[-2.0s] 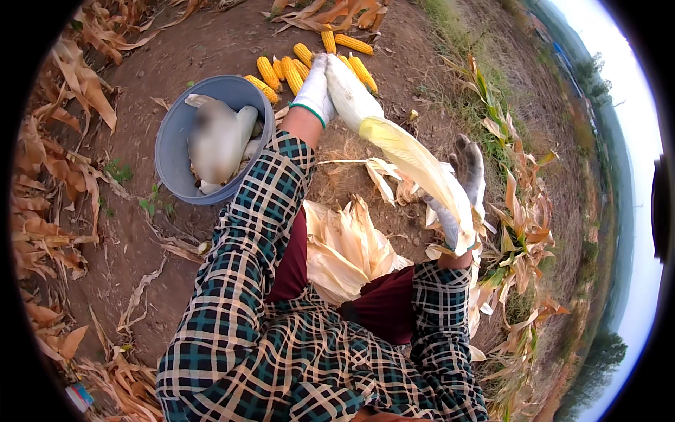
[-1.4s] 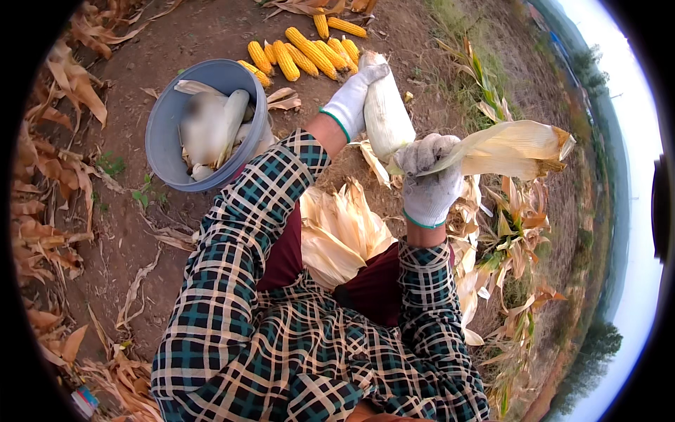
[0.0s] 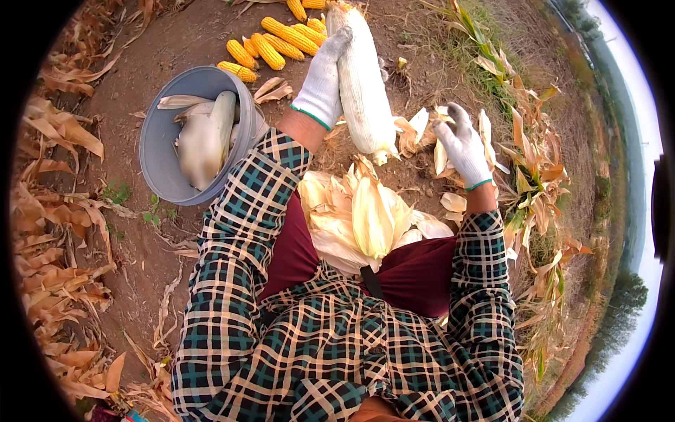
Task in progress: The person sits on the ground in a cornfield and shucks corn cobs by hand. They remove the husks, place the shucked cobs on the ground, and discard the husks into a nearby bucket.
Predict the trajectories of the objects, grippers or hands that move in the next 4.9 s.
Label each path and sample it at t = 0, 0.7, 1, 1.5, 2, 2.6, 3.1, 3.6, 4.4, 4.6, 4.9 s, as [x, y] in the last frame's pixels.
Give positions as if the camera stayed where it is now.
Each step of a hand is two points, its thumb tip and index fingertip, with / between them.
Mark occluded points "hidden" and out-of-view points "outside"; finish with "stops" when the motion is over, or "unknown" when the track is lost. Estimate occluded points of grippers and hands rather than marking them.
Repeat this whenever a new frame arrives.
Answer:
corn cob in pale husk: [362, 84] [394, 49] [390, 52] [387, 51] [401, 62] [428, 85] [420, 86] [419, 59] [386, 92] [391, 95] [339, 62]
long pale corn husk leaf: hidden hidden hidden hidden hidden hidden hidden hidden [421, 60] [429, 70] [442, 72]
left hand: [347, 34]/[370, 42] [406, 66]/[402, 54] [400, 73]/[395, 55] [366, 51]/[383, 51] [376, 57]/[379, 59] [408, 69]/[405, 63] [384, 53]/[373, 42] [410, 92]/[392, 42] [371, 52]/[398, 61] [381, 58]/[403, 64] [323, 28]/[345, 29]
right hand: [436, 122]/[452, 106] [386, 121]/[427, 79] [458, 86]/[459, 89] [394, 93]/[405, 74] [394, 86]/[407, 74] [410, 96]/[413, 81] [399, 102]/[401, 90] [435, 83]/[418, 72] [447, 80]/[433, 69] [442, 82]/[431, 73] [471, 93]/[470, 78]

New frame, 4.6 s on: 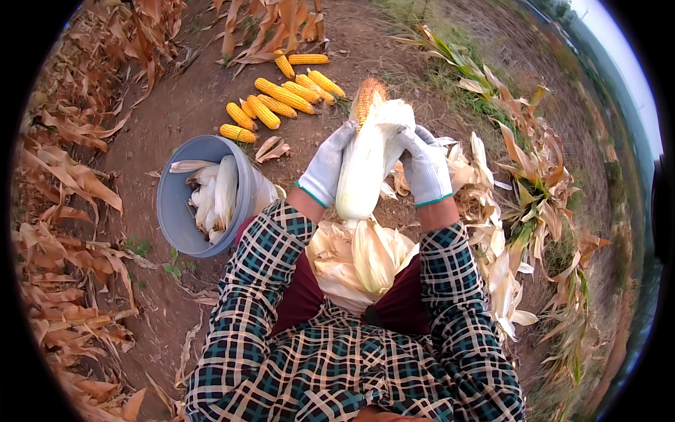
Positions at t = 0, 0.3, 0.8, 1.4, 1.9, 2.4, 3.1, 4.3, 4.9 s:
corn cob in pale husk: [363, 151] [318, 127] [302, 120] [324, 138] [312, 135] [331, 121] [343, 114] [376, 137] [389, 132]
long pale corn husk leaf: [391, 121] [397, 125] [409, 157] [444, 132] [510, 128] hidden hidden hidden hidden
left hand: [348, 121]/[370, 120] [300, 100]/[319, 96] [271, 106]/[291, 95] [300, 112]/[323, 106] [288, 104]/[316, 104] [302, 106]/[319, 99] [340, 144]/[359, 118] [385, 162]/[369, 139] [388, 172]/[366, 141]
right hand: [403, 130]/[395, 123] [423, 137]/[422, 123] [363, 185]/[378, 109] [382, 135]/[360, 152] [525, 145]/[490, 125] [338, 165]/[363, 130] [402, 125]/[398, 119] [403, 121]/[412, 112] [417, 119]/[419, 112]

